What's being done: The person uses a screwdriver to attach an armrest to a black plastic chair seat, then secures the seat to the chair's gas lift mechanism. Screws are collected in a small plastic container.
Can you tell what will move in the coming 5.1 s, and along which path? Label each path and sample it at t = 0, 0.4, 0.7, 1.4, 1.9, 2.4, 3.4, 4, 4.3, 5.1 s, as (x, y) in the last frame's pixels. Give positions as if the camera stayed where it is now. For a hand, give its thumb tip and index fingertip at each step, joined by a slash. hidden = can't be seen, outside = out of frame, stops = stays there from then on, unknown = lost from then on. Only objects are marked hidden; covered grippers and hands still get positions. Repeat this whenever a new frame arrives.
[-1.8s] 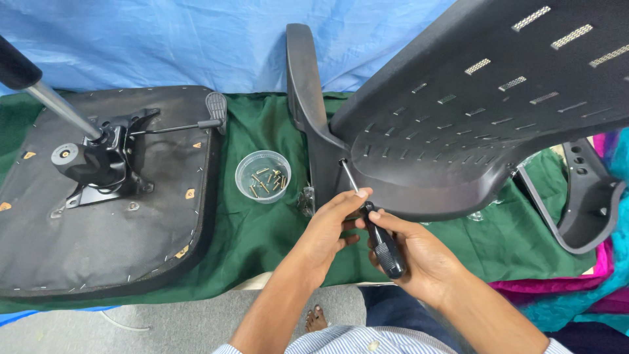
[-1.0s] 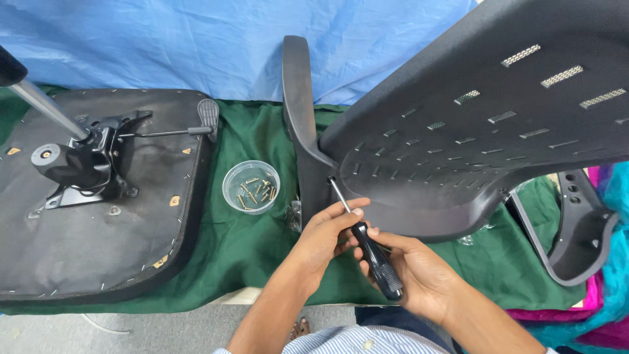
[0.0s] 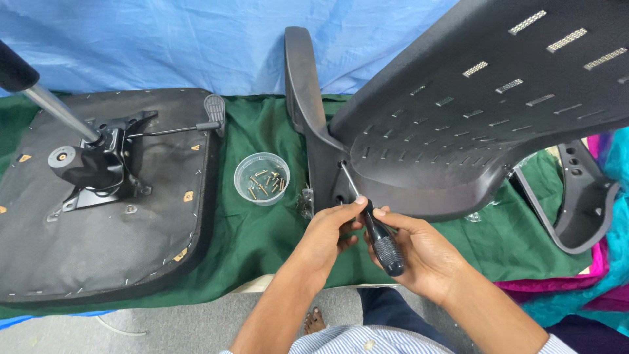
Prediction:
black-handled screwdriver: (371, 219) (373, 219) (363, 226) (360, 225) (360, 217) (356, 223) (358, 220) (366, 223) (360, 221) (350, 225)
left hand: (362, 199)/(369, 216) (358, 205)/(379, 202) (357, 206)/(375, 205) (359, 205)/(358, 208) (348, 196)/(363, 205) (352, 196)/(362, 201) (348, 181)/(355, 180) (347, 182)/(342, 169) (345, 180)/(345, 170) (346, 181)/(348, 183)
right hand: (379, 209)/(371, 217) (380, 207)/(365, 219) (368, 214)/(357, 224) (366, 220)/(361, 218) (370, 211)/(357, 215) (361, 214)/(359, 220) (364, 208)/(343, 217) (361, 213)/(357, 229) (372, 214)/(337, 223) (358, 213)/(348, 230)

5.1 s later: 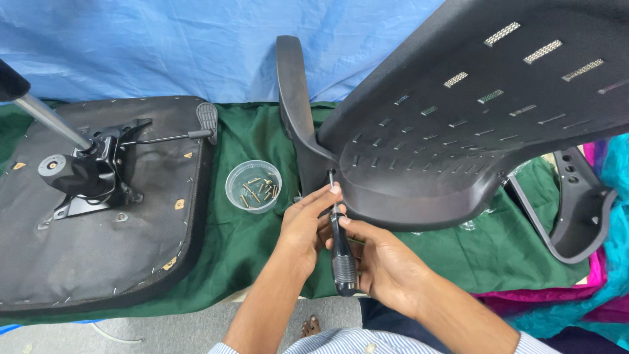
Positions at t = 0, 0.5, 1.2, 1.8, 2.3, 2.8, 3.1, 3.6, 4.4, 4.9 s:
black-handled screwdriver: (339, 233) (334, 232) (339, 232) (349, 236) (352, 233) (349, 235) (340, 231) (352, 232) (352, 259) (350, 260)
left hand: (335, 188)/(337, 190) (328, 190)/(342, 186) (334, 186)/(339, 190) (334, 189)/(345, 185) (338, 192)/(340, 187) (344, 192)/(343, 184) (332, 187)/(336, 180) (346, 190)/(351, 181) (327, 210)/(303, 181) (329, 206)/(315, 181)
right hand: (346, 221)/(337, 238) (340, 232)/(323, 241) (350, 222)/(334, 237) (345, 225)/(332, 235) (358, 217)/(334, 228) (352, 221)/(339, 230) (350, 231)/(333, 239) (341, 227)/(332, 238) (354, 258)/(341, 268) (348, 251)/(337, 264)

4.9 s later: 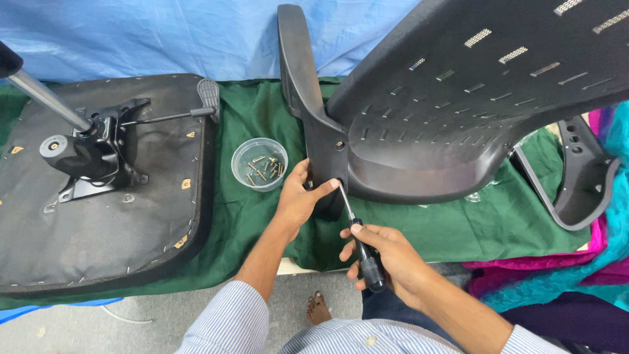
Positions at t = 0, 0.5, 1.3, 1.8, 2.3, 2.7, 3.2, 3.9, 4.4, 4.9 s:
black plastic loop armrest: (307, 104) (308, 106) (307, 103) (303, 102) (306, 105) (304, 105) (304, 105) (304, 104) (299, 106) (295, 109)
left hand: (336, 183)/(320, 158) (334, 185)/(317, 159) (334, 184)/(316, 160) (331, 188)/(311, 163) stops
right hand: (357, 226)/(346, 239) (360, 220)/(352, 233) (347, 217)/(336, 239) (351, 220)/(339, 234) (355, 219)/(340, 236) (349, 220)/(353, 235) (356, 222)/(355, 226) (364, 210)/(345, 222) (366, 210)/(348, 227) (365, 214)/(358, 220)

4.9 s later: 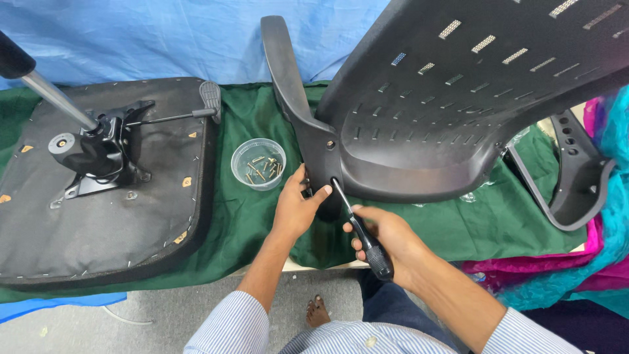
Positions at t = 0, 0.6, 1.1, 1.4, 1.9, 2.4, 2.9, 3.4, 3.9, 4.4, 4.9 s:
black-handled screwdriver: (358, 227) (350, 227) (355, 221) (359, 227) (350, 223) (355, 226) (392, 226) (358, 157) (345, 159) (354, 173) (356, 174)
black plastic loop armrest: (296, 109) (298, 108) (298, 109) (302, 107) (307, 107) (305, 107) (292, 120) (292, 124) (286, 129) (294, 137) (289, 136)
black slotted plastic chair shell: (450, 83) (452, 82) (450, 81) (445, 79) (441, 80) (425, 70) (377, 113) stops
small brass screw: (330, 144) (330, 144) (330, 144) (330, 144) (330, 144) (330, 144) (330, 144) (330, 144) (330, 144) (315, 174) (309, 176)
left hand: (330, 189)/(312, 162) (348, 198)/(301, 161) (351, 194)/(310, 161) (346, 194)/(309, 158) (349, 195)/(310, 166) (349, 197)/(306, 152) (344, 195)/(301, 160) (342, 200)/(298, 162) (318, 168)/(290, 143) (322, 174)/(317, 167) (323, 175)/(313, 170)
right hand: (362, 209)/(355, 216) (337, 214)/(340, 219) (355, 205)/(339, 212) (342, 220)/(336, 212) (341, 207)/(330, 206) (351, 214)/(338, 209) (364, 224)/(387, 238) (331, 160)/(329, 145) (320, 159)/(318, 149) (333, 167)/(327, 159) (331, 177)/(325, 158)

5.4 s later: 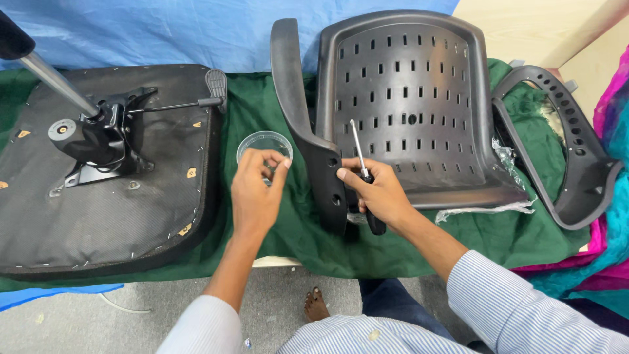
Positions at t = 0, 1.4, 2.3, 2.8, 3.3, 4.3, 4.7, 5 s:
black-handled screwdriver: (367, 179) (359, 185) (360, 184) (333, 170) (381, 154) (387, 145) (454, 158) (470, 171)
black plastic loop armrest: (301, 129) (294, 132) (296, 130) (282, 145) (305, 143) (334, 152) (380, 138) (404, 117)
small brass screw: (336, 200) (336, 203) (263, 152) hidden hidden hidden hidden hidden
left hand: (287, 164)/(280, 161) (334, 209)/(328, 203) (262, 167)/(258, 153) (303, 207)/(319, 220) (299, 217)/(324, 233) (278, 215)/(295, 222) (304, 188)/(310, 191) (328, 139)/(327, 134)
right hand: (341, 175)/(338, 167) (333, 183)/(339, 197) (334, 182)/(337, 184) (304, 170)/(299, 160) (360, 137)/(352, 135) (371, 136)/(364, 128) (454, 127)/(441, 154) (461, 141)/(453, 167)

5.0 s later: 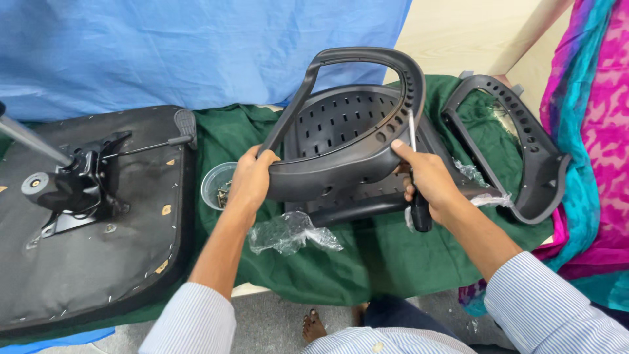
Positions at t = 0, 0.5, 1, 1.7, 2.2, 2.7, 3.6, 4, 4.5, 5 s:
black-handled screwdriver: (416, 171) (404, 148) (322, 136) (164, 199) (152, 195) (168, 186) stops
black plastic loop armrest: (348, 128) (372, 131) (372, 100) (372, 100) (372, 100) (372, 100) (372, 100) (372, 100) (372, 100) hidden
black round tension knob: (47, 189) (47, 189) (47, 189) (47, 189) (47, 189) (47, 189) (61, 171) (64, 171) stops
left hand: (272, 157)/(276, 151) (323, 154)/(307, 147) (326, 170)/(311, 157) (170, 225)/(153, 221) (148, 220)/(136, 215) (136, 210)/(129, 202) (130, 189)/(96, 165) (135, 192)/(100, 169) (132, 195)/(100, 174) (137, 193)/(90, 165)
right hand: (395, 145)/(394, 170) (404, 145)/(391, 133) (319, 132)/(312, 121) (223, 178)/(222, 179) (182, 179)/(181, 181) (183, 191)/(190, 187) (74, 186)/(81, 171) (79, 192)/(82, 182) (74, 188)/(80, 182) (85, 199)/(77, 184)

